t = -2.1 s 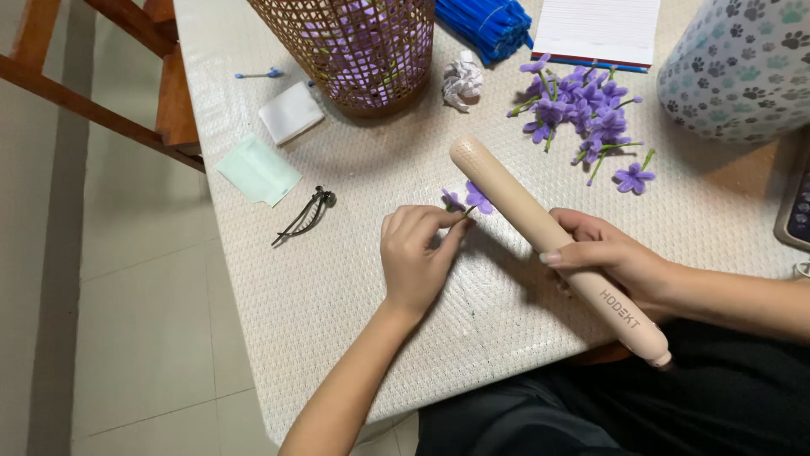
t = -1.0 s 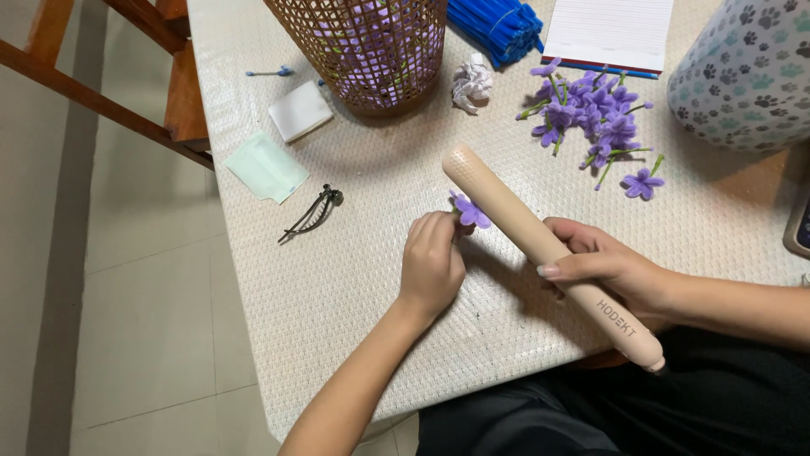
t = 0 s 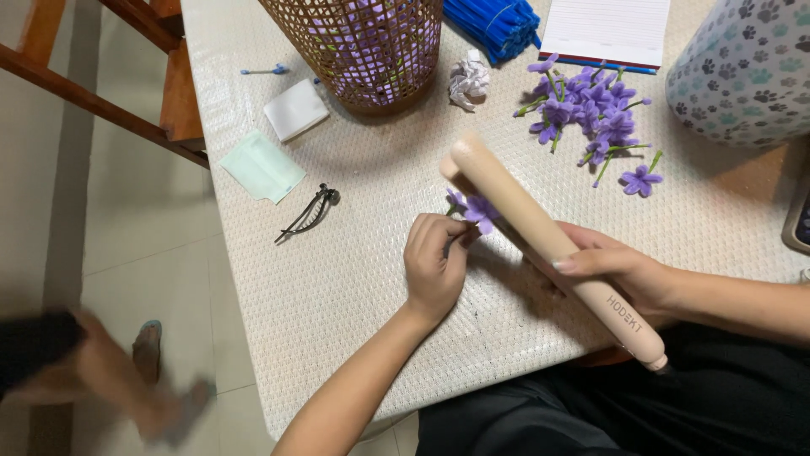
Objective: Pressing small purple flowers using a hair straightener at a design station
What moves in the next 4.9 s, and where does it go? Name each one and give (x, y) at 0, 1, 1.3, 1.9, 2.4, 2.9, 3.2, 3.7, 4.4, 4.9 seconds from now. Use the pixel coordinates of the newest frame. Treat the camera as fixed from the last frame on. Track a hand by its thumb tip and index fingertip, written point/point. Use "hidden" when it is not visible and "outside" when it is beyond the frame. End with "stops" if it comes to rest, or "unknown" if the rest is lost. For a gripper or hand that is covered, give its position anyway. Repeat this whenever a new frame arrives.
small purple flower: (480, 213) (478, 230) (486, 241) (489, 246) (496, 238) (496, 232) stops
left hand: (467, 230)/(469, 234) (468, 231)/(468, 239) (471, 237)/(472, 248) (470, 240)/(474, 248) (484, 238)/(479, 241) (482, 238)/(478, 238) (480, 238)/(479, 234) (485, 236)/(478, 234) stops
right hand: (562, 268)/(524, 250) (551, 277)/(529, 264) (552, 279)/(532, 263) (550, 285)/(539, 266) (553, 277)/(531, 255) (557, 274)/(524, 244) (552, 273)/(535, 253) (559, 274)/(524, 245) (553, 276)/(543, 256) (552, 277)/(545, 261)

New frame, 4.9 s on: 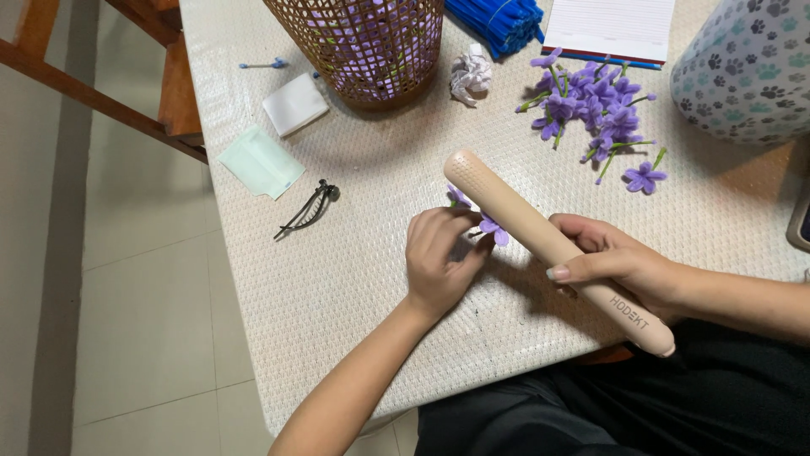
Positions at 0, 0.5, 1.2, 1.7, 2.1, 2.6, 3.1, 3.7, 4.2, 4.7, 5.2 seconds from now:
small purple flower: (494, 229) (492, 218) (490, 212) (473, 217) (486, 229) (486, 227) stops
left hand: (488, 238)/(474, 225) (473, 230)/(471, 230) (470, 226)/(470, 225) (449, 234)/(460, 240) (449, 246)/(467, 246) (466, 233)/(467, 229) (481, 232)/(478, 230) (488, 231)/(475, 227) (478, 229)/(475, 227) stops
right hand: (553, 276)/(547, 259) (566, 267)/(529, 234) (560, 265)/(529, 230) (559, 279)/(520, 238) (553, 278)/(518, 252) (553, 275)/(524, 250) (551, 274)/(521, 244) (546, 272)/(531, 254) stops

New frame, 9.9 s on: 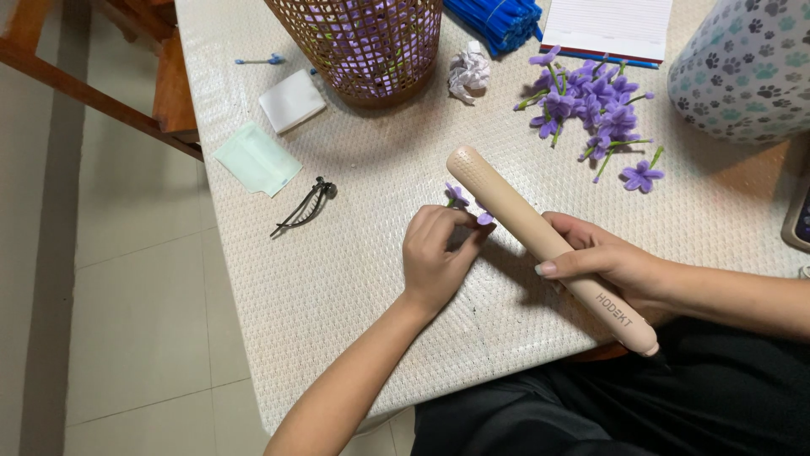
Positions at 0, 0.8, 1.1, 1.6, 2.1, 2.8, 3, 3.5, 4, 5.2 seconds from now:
small purple flower: (486, 218) (485, 216) (488, 208) (496, 224) (494, 226) (497, 225) (495, 225) (498, 221) (496, 220) (503, 212)
right hand: (542, 268)/(533, 250) (541, 267)/(530, 248) (550, 266)/(522, 239) (549, 268)/(522, 244) (544, 267)/(522, 242) (545, 261)/(520, 239) (545, 265)/(518, 237) (546, 259)/(519, 237) (550, 262)/(520, 233) (549, 250)/(527, 228)

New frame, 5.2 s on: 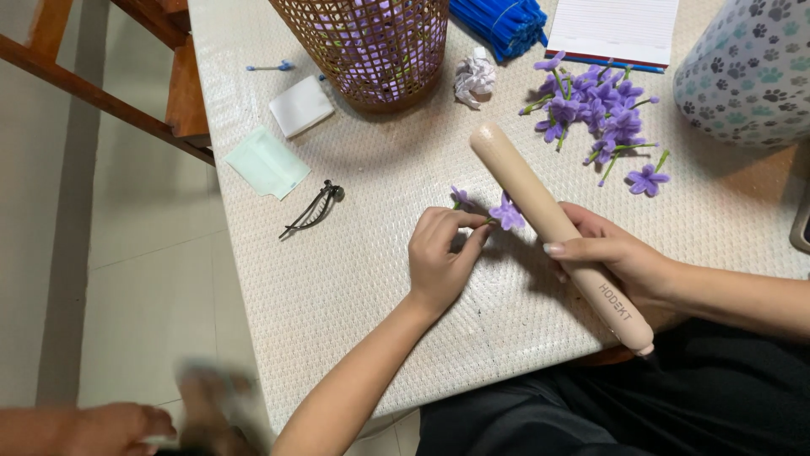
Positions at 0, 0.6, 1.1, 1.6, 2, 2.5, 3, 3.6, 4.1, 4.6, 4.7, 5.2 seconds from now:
beige hair straightener: (562, 239) (560, 243) (559, 245) (558, 245) (560, 242) (576, 214) (640, 175) (649, 161) (582, 240) (563, 247) (557, 253) (554, 254)
small purple flower: (508, 214) (503, 220) (501, 218) (500, 219) (503, 216) (486, 207) (457, 189) (463, 207) (490, 221) stops
small purple flower: (549, 63) (549, 63) (549, 63) (549, 63) (549, 63) (549, 63) (549, 63) (509, 143) (452, 219) (455, 208) (457, 221) (458, 218)
left hand: (488, 225)/(483, 223) (485, 226)/(481, 225) (484, 225)/(482, 223) (486, 225)/(482, 223) (484, 225)/(482, 224) (470, 226)/(474, 221) (444, 231)/(467, 208) (457, 214)/(443, 186) (444, 243)/(453, 227) (443, 223)/(453, 230) (447, 222)/(455, 230) (447, 219)/(464, 230)
right hand: (554, 252)/(531, 230) (554, 255)/(531, 236) (552, 265)/(523, 243) (547, 260)/(532, 243) (557, 256)/(534, 237) (551, 228)/(581, 214) (608, 192)/(657, 158) (609, 174)/(610, 166) (560, 231)/(551, 240) (546, 269)/(559, 247) (535, 276)/(551, 253) (532, 278)/(543, 256)

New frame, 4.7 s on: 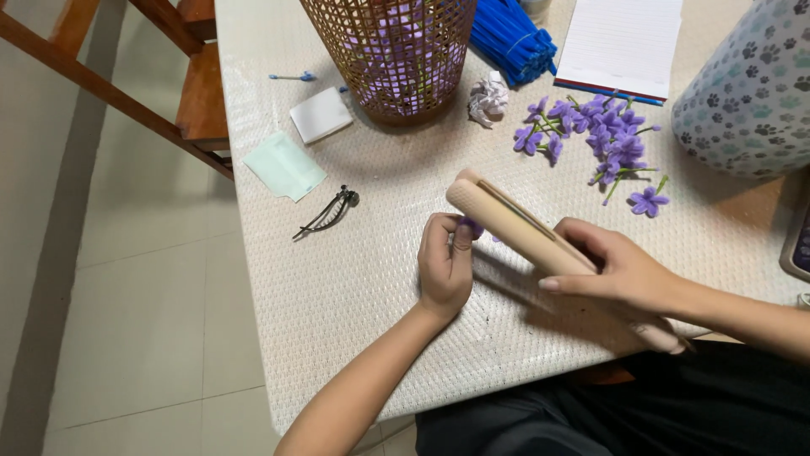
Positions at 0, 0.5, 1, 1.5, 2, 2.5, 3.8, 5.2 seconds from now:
beige hair straightener: (566, 263) (562, 265) (554, 265) (559, 280) (563, 282) (550, 280) (560, 269) (561, 266)
small purple flower: (472, 228) (474, 225) (472, 224) (482, 241) (479, 249) (473, 248) (486, 229) (488, 230)
left hand: (464, 228)/(470, 237) (464, 225)/(478, 237) (470, 232)/(492, 241) (441, 214)/(453, 198) (475, 215)/(473, 221) (466, 209)/(452, 223) (462, 213)/(469, 248) (466, 213)/(471, 244)
right hand: (544, 285)/(559, 264) (541, 286)/(552, 266) (527, 292)/(540, 266) (540, 303)/(533, 279) (539, 301)/(530, 281) (552, 334)/(520, 318) (579, 317)/(538, 317) (582, 314)/(536, 315)

